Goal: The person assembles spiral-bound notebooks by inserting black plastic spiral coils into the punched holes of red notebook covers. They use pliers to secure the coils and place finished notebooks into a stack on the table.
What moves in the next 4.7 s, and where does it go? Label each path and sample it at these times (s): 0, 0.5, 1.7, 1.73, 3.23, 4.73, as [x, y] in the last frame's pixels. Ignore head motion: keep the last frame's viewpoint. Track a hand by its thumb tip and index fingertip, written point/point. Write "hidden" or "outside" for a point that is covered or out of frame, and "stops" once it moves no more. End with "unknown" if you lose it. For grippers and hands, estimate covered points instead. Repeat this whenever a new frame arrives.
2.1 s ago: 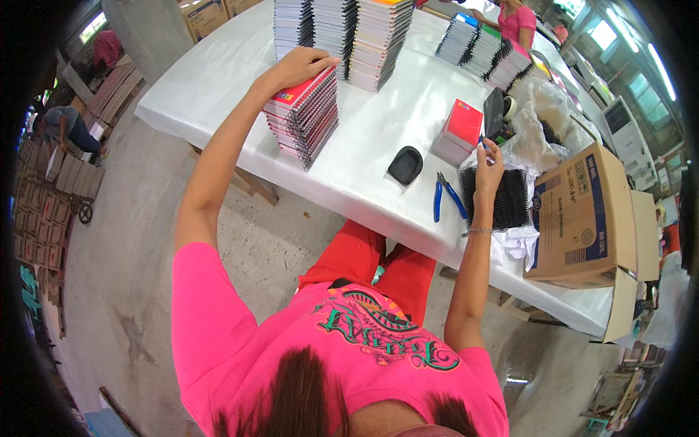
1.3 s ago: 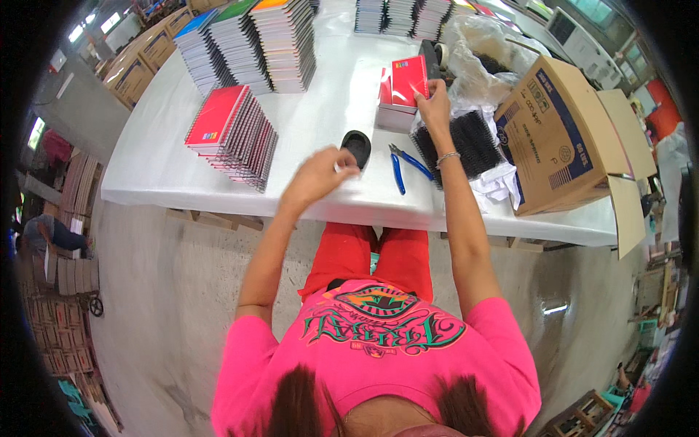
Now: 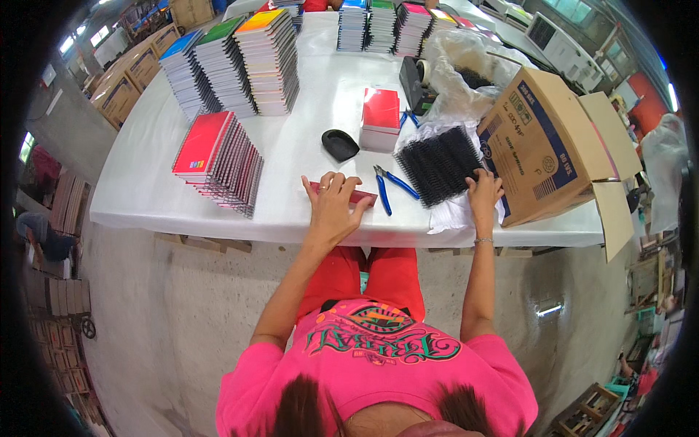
red notebook: [347, 194] [348, 192] [333, 193] [333, 194] [331, 192] [328, 205]
black spiral coil: hidden hidden [447, 158] [428, 166] [378, 188] [381, 209]
left hand: [365, 201]/[354, 187] [380, 194]/[355, 182] [360, 192]/[335, 183] [360, 192]/[335, 183] [355, 190]/[337, 181] [332, 208]/[313, 196]
right hand: [467, 178]/[476, 171] [467, 174]/[472, 172] [433, 157]/[432, 148] [419, 160]/[418, 150] [362, 186]/[364, 182] [343, 169]/[344, 156]

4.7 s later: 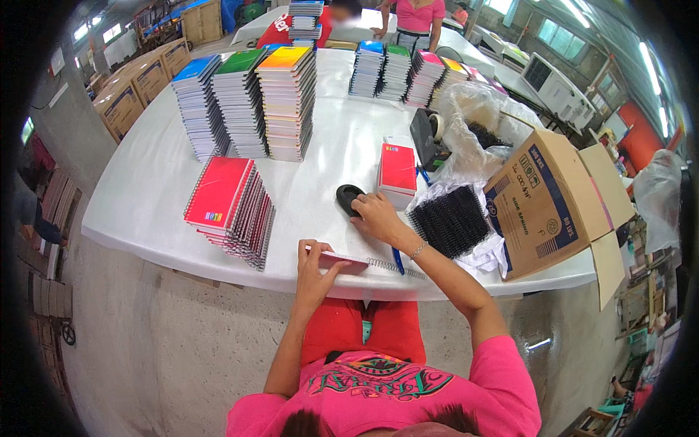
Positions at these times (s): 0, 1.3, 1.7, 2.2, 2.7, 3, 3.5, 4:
red notebook: [343, 262] [329, 262] [333, 262] [334, 263] [341, 260] [342, 259] [348, 265] [346, 259]
black spiral coil: [394, 268] [377, 286] [380, 279] [372, 276] [378, 268] [370, 265] [368, 268] [357, 256]
black rounded pad: [349, 199] [358, 250] [373, 261] [370, 258] [365, 244] [363, 249] [359, 250] [353, 243]
left hand: [345, 264]/[327, 251] [333, 268]/[313, 246] [342, 271]/[320, 241] [344, 270]/[315, 225] [346, 266]/[323, 227] [347, 268]/[326, 234] [350, 269]/[330, 233] [348, 265]/[329, 229]
right hand: [354, 223]/[357, 210] [373, 249]/[370, 255] [384, 271]/[390, 267] [376, 271]/[382, 263] [375, 251]/[379, 249] [368, 260]/[376, 250] [368, 255]/[373, 251] [357, 252]/[363, 244]

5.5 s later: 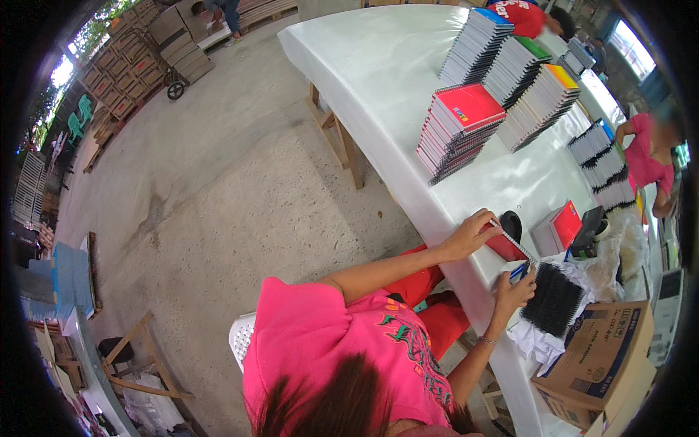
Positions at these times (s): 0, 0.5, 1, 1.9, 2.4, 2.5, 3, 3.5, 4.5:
red notebook: [506, 244] [504, 244] [505, 242] [511, 244] [462, 66] [483, 83] [464, 100] [468, 107] [463, 102]
black spiral coil: [514, 243] [514, 242] [509, 241] [513, 238] [498, 177] [495, 166] [473, 111] [475, 115] [466, 114]
blue-handled pliers: [518, 273] [526, 284] [498, 254] [484, 264] [514, 266] [515, 268] [514, 266] [515, 267] [517, 271]
left hand: [498, 233]/[496, 225] [495, 236]/[500, 228] [488, 233]/[493, 228] [486, 231]/[496, 225] [466, 24]/[472, 14] [468, 9]/[480, 10] [503, 98]/[501, 105] [507, 106]/[500, 116] [517, 123]/[516, 114]
right hand: [510, 273]/[533, 266] [535, 284]/[545, 265] [485, 260]/[504, 245] [488, 258]/[485, 248] [506, 267]/[519, 258] [508, 269]/[520, 260] [506, 267]/[518, 258] [507, 267]/[518, 259] [556, 243]/[563, 245]

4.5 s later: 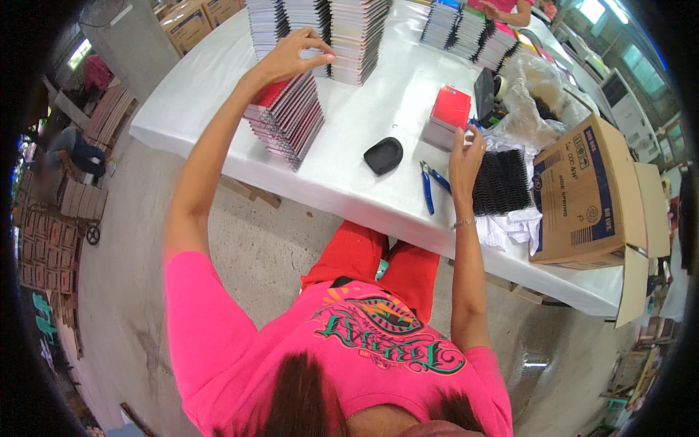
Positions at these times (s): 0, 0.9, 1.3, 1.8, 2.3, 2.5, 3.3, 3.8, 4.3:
red notebook: [451, 107] [444, 120] [395, 184] [382, 182] stops
black spiral coil: hidden hidden hidden hidden hidden hidden [527, 192] [433, 193] [428, 195]
left hand: [331, 61]/[330, 54] [386, 154]/[381, 129] [382, 180]/[400, 169] [369, 183]/[388, 172] [405, 195]/[389, 174] [408, 194]/[387, 174] [404, 189]/[389, 176] [405, 189]/[395, 177] [402, 192]/[398, 179]
right hand: [457, 131]/[467, 128] [443, 149]/[457, 137] [415, 197]/[412, 174] [513, 206]/[523, 200] [507, 203]/[519, 200] [509, 202]/[519, 199] [528, 190]/[528, 187] [425, 192]/[425, 181] [417, 191]/[413, 183]

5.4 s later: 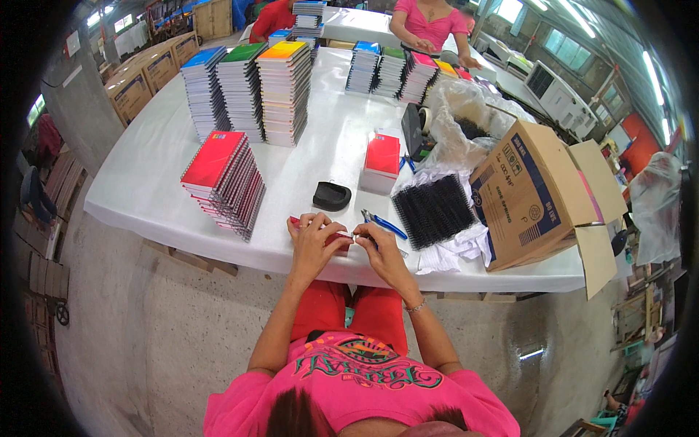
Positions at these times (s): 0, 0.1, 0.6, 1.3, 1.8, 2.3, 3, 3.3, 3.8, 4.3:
red notebook: [325, 233] [326, 233] [325, 233] [326, 231] [328, 233] [317, 233] stops
black spiral coil: [378, 243] [378, 243] [380, 238] [377, 235] [372, 231] [363, 236] [357, 242] [362, 260] [354, 258] [340, 246]
black rounded pad: [331, 196] [331, 196] [331, 196] [331, 196] [331, 196] [332, 196] [346, 219] [345, 233] [343, 227] [330, 231]
left hand: [349, 243]/[341, 233] [349, 242]/[341, 234] [348, 242]/[341, 232] [346, 236]/[343, 226] [339, 230]/[333, 209] [322, 233]/[298, 217] [315, 230]/[295, 214] [318, 237]/[298, 215] [320, 242]/[298, 207] [320, 242]/[300, 203]
right hand: [359, 241]/[358, 235] [360, 239]/[358, 235] [360, 239]/[359, 233] [361, 234]/[362, 226] [353, 228]/[355, 226] [337, 203]/[338, 190] [360, 210]/[356, 221] [354, 241]/[365, 240] [350, 241]/[359, 237] [340, 233]/[349, 234]

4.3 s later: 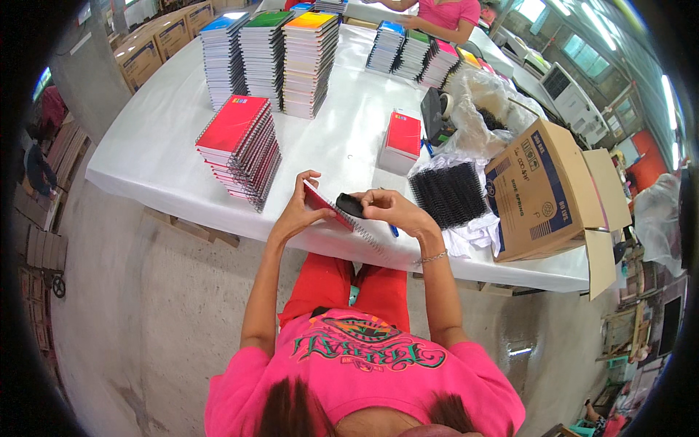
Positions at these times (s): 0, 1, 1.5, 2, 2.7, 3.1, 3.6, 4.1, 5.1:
red notebook: [329, 206] [335, 206] [341, 204] [342, 204] [352, 200] stops
black spiral coil: [354, 223] [347, 208] [345, 196] [342, 199] [360, 190] stops
black rounded pad: [351, 205] [361, 180] [370, 177] stops
blue-handled pliers: [393, 226] [393, 226] [393, 226] [393, 226] [394, 204] [404, 204] [405, 231] [394, 238] [385, 250]
left hand: [334, 216]/[316, 175] [339, 213]/[325, 174] [333, 201]/[333, 189] [329, 200]/[331, 183] [327, 200]/[330, 185] [329, 195]/[331, 185] [332, 197]/[331, 186] [335, 199]/[335, 189] [336, 198]/[337, 189]
right hand: [358, 209]/[366, 211] [352, 192]/[364, 183] [343, 201]/[348, 192] [344, 202]/[341, 191] [381, 217]/[408, 199] [393, 220]/[416, 202] [397, 230]/[398, 219] [380, 242]/[386, 228] [368, 257]/[378, 238]

